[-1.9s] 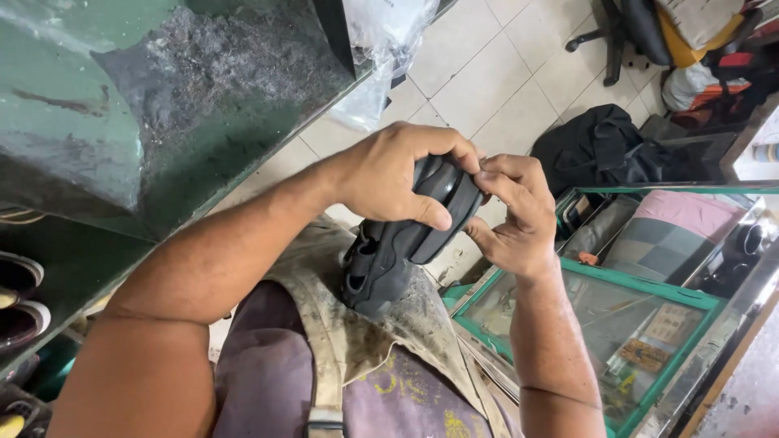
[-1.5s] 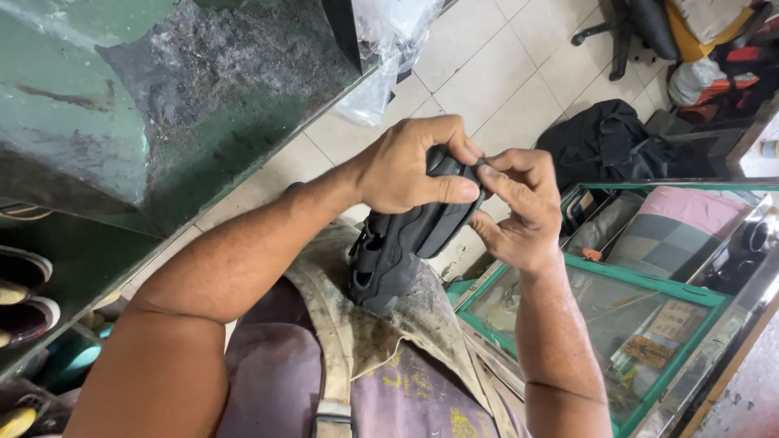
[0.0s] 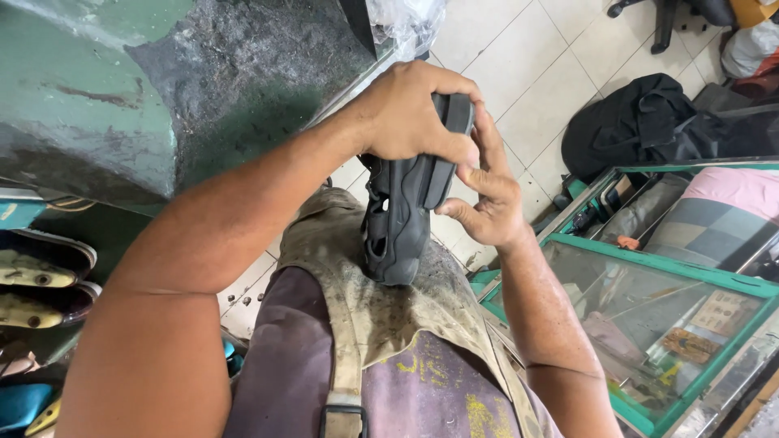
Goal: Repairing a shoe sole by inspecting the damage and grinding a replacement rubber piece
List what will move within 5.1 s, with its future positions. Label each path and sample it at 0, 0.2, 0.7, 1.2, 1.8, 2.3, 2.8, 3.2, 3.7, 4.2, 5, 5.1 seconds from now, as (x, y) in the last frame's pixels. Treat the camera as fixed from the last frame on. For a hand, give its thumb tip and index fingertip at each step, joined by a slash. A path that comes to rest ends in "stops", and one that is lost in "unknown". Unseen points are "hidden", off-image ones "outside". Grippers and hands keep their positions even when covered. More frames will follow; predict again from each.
black sandal shoe: (408, 195) (399, 182) (397, 185) (402, 184) (411, 191) (429, 210) (415, 207) (412, 206) (408, 208) (411, 211) (415, 229) (413, 228)
U-shaped black rubber piece: (452, 131) (432, 139) (429, 141) (439, 143) (446, 138) (455, 147) (426, 144) (436, 144) (436, 152) (440, 159) (454, 177) (453, 174)
left hand: (467, 152)/(472, 130) (456, 119)/(445, 88) (444, 124)/(413, 103) (458, 127)/(458, 99) (468, 147)/(465, 108) (465, 166)/(476, 125) (436, 147)/(448, 113) (445, 158)/(459, 119) (441, 173)/(456, 136) (447, 179)/(468, 135) (463, 215)/(478, 129) (458, 220)/(472, 131)
right hand: (441, 208)/(460, 167) (431, 188)/(448, 132) (429, 177)/(429, 170) (461, 186)/(477, 165) (445, 193)/(475, 158) (486, 207)/(502, 173) (474, 223)/(478, 216) (480, 221)/(486, 216) (477, 220)/(486, 213) (468, 207)/(485, 193) (468, 211)/(502, 152) (458, 208)/(494, 143)

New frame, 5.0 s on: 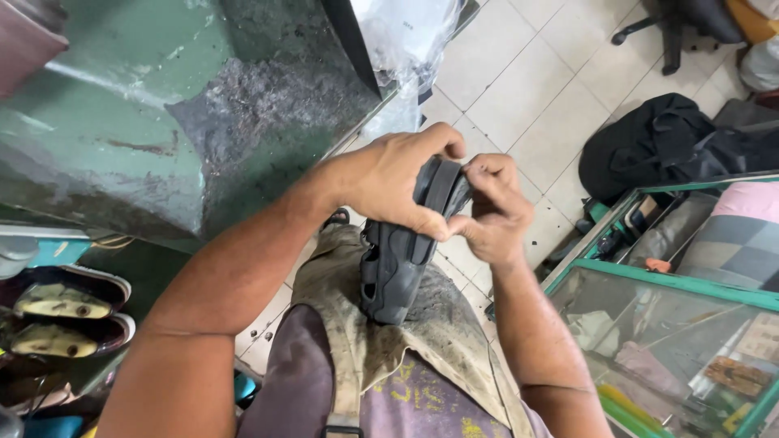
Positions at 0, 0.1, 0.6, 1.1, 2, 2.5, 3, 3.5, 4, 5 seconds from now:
black sandal shoe: (402, 249) (400, 249) (404, 266) (405, 275) (424, 226) (408, 211) (413, 211) (447, 183) (532, 216) (566, 281)
U-shaped black rubber piece: (436, 201) (433, 198) (444, 222) (455, 230) (434, 178) (402, 165) (403, 163) (427, 183) (529, 241) (591, 230)
left hand: (445, 234)/(457, 156) (439, 239)/(448, 158) (441, 275)/(466, 190) (452, 305)/(477, 194) (450, 209)/(456, 150) (396, 174)/(415, 117) (387, 157)/(406, 121) (421, 204)/(435, 139) (534, 243)/(545, 228) (588, 257)/(606, 211)
right hand: (451, 231)/(475, 175) (443, 230)/(470, 168) (461, 227)/(491, 236) (474, 248)/(506, 167) (450, 230)/(463, 142) (429, 224)/(440, 167) (434, 215)/(434, 172) (431, 221)/(476, 171) (520, 261)/(549, 218) (610, 249)/(633, 227)

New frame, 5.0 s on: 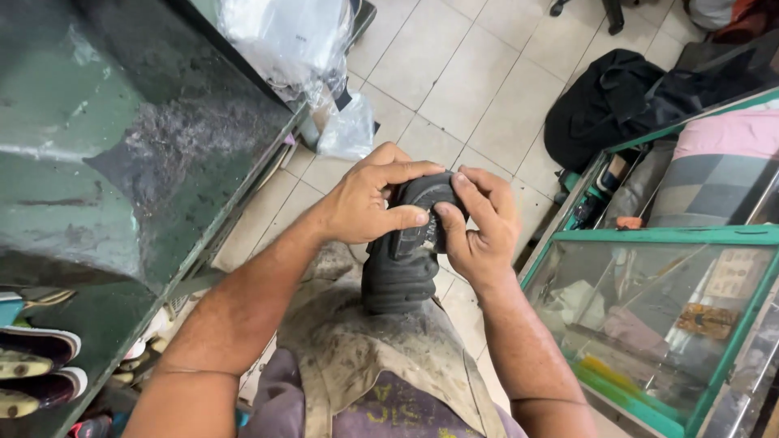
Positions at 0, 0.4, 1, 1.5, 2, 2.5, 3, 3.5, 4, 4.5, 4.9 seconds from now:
black sandal shoe: (408, 246) (361, 244) (301, 234) (319, 174) (334, 154) (324, 205) (343, 218) (337, 230) (317, 248) (317, 251) (309, 253)
U-shaped black rubber piece: (420, 189) (386, 198) (330, 196) (314, 218) (327, 221) (348, 156) (348, 165) (329, 162) (333, 201) (331, 204) (342, 214)
left hand: (425, 217)/(437, 167) (379, 241)/(401, 178) (314, 229)/(336, 173) (316, 217)/(295, 154) (325, 199)/(301, 188) (336, 186)/(346, 119) (341, 175)/(358, 133) (335, 166)/(360, 123) (340, 223)/(389, 187) (339, 208)/(369, 183) (325, 210)/(359, 189)
right hand: (439, 203)/(454, 176) (397, 218)/(422, 214) (318, 212)/(371, 146) (312, 238)/(380, 161) (326, 231)/(379, 186) (346, 181)/(382, 121) (387, 155)/(396, 133) (401, 185)/(408, 163) (360, 191)/(372, 165) (361, 193)/(360, 172) (340, 225)/(363, 184)

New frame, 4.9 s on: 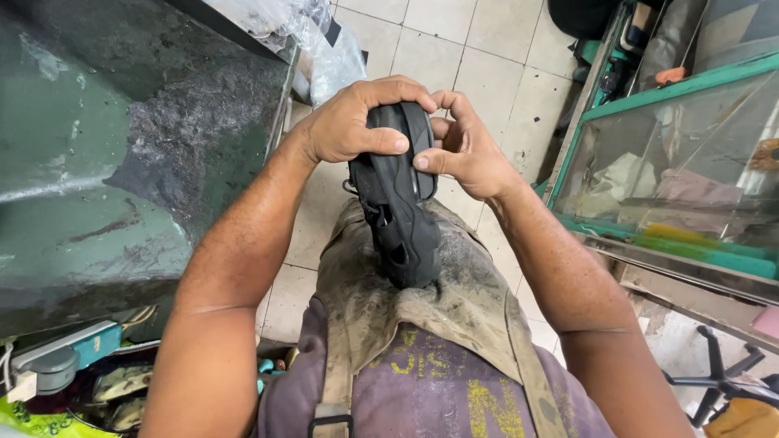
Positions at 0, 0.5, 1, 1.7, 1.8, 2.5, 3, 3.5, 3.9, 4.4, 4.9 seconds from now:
black sandal shoe: (396, 197) (396, 198) (408, 199) (404, 206) (404, 203) (411, 198) (399, 217) (411, 211) (418, 207) (410, 209) (415, 215)
U-shaped black rubber piece: (417, 146) (416, 146) (431, 146) (425, 165) (425, 161) (428, 148) (380, 163) (374, 161) (363, 164) (350, 173) (378, 164)
left hand: (405, 145)/(432, 111) (403, 149)/(429, 115) (421, 160)/(437, 93) (412, 164)/(425, 93) (412, 159)/(424, 96) (416, 163)/(425, 110) (381, 206)/(376, 109) (362, 202)/(373, 119) (343, 207)/(360, 120) (328, 217)/(334, 133) (366, 194)/(384, 121)
right hand: (419, 158)/(425, 106) (415, 166)/(421, 113) (464, 143)/(449, 102) (440, 156)/(419, 132) (439, 152)/(419, 126) (440, 171)/(443, 118) (454, 228)/(484, 172) (484, 231)/(483, 231) (463, 245)/(485, 257) (463, 258)/(469, 268) (479, 216)/(484, 232)

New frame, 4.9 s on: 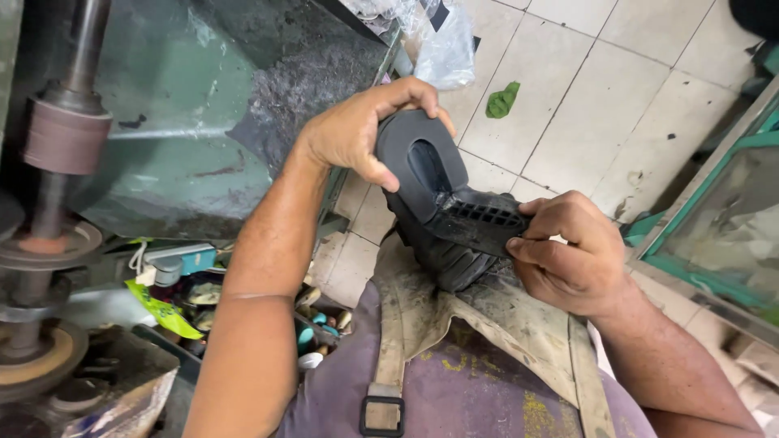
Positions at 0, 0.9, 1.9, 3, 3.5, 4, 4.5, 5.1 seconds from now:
black sandal shoe: (444, 217) (423, 208) (404, 220) (416, 170) (427, 176) (436, 178) (478, 203) (495, 205)
U-shaped black rubber piece: (417, 158) (423, 150) (455, 176) (423, 124) (440, 123) (461, 137) (526, 158) (548, 171)
left hand: (399, 185)/(433, 117) (417, 196)/(463, 120) (432, 231)/(477, 132) (424, 105)/(432, 83) (436, 97)/(429, 91) (460, 101)/(459, 65) (552, 120)/(532, 116) (600, 159)/(585, 129)
right hand: (515, 233)/(517, 250) (463, 156)/(450, 157) (455, 191)/(486, 181) (454, 150)/(444, 130) (467, 176)/(458, 136) (477, 169)/(484, 144) (557, 162)/(586, 77) (554, 157)/(588, 90)

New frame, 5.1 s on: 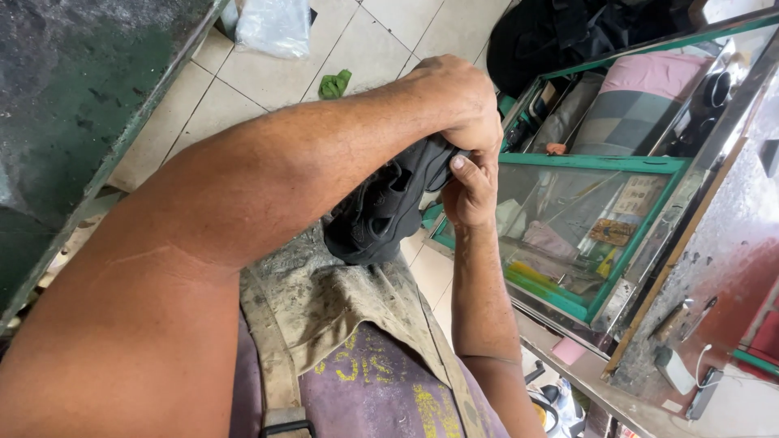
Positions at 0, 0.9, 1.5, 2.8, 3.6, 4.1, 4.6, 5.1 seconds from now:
black sandal shoe: (392, 197) (377, 203) (391, 188) (393, 177) (431, 205) (428, 202) (415, 207) (401, 201)
U-shaped black rubber piece: (443, 170) (426, 176) (454, 133) (407, 109) (422, 138) (419, 132) (392, 134) (357, 136)
left hand: (492, 167)/(472, 138) (463, 162)/(438, 139) (463, 149)/(469, 104) (415, 118)/(431, 79) (409, 172)/(453, 106) (399, 160)/(441, 90) (379, 178)/(409, 105) (338, 200)/(364, 79)
right hand: (454, 159)/(478, 105) (431, 174)/(460, 112) (450, 185)/(485, 110) (422, 189)/(473, 142) (418, 248)/(503, 231) (406, 237)/(490, 225) (398, 238)/(476, 216) (387, 239)/(471, 194)

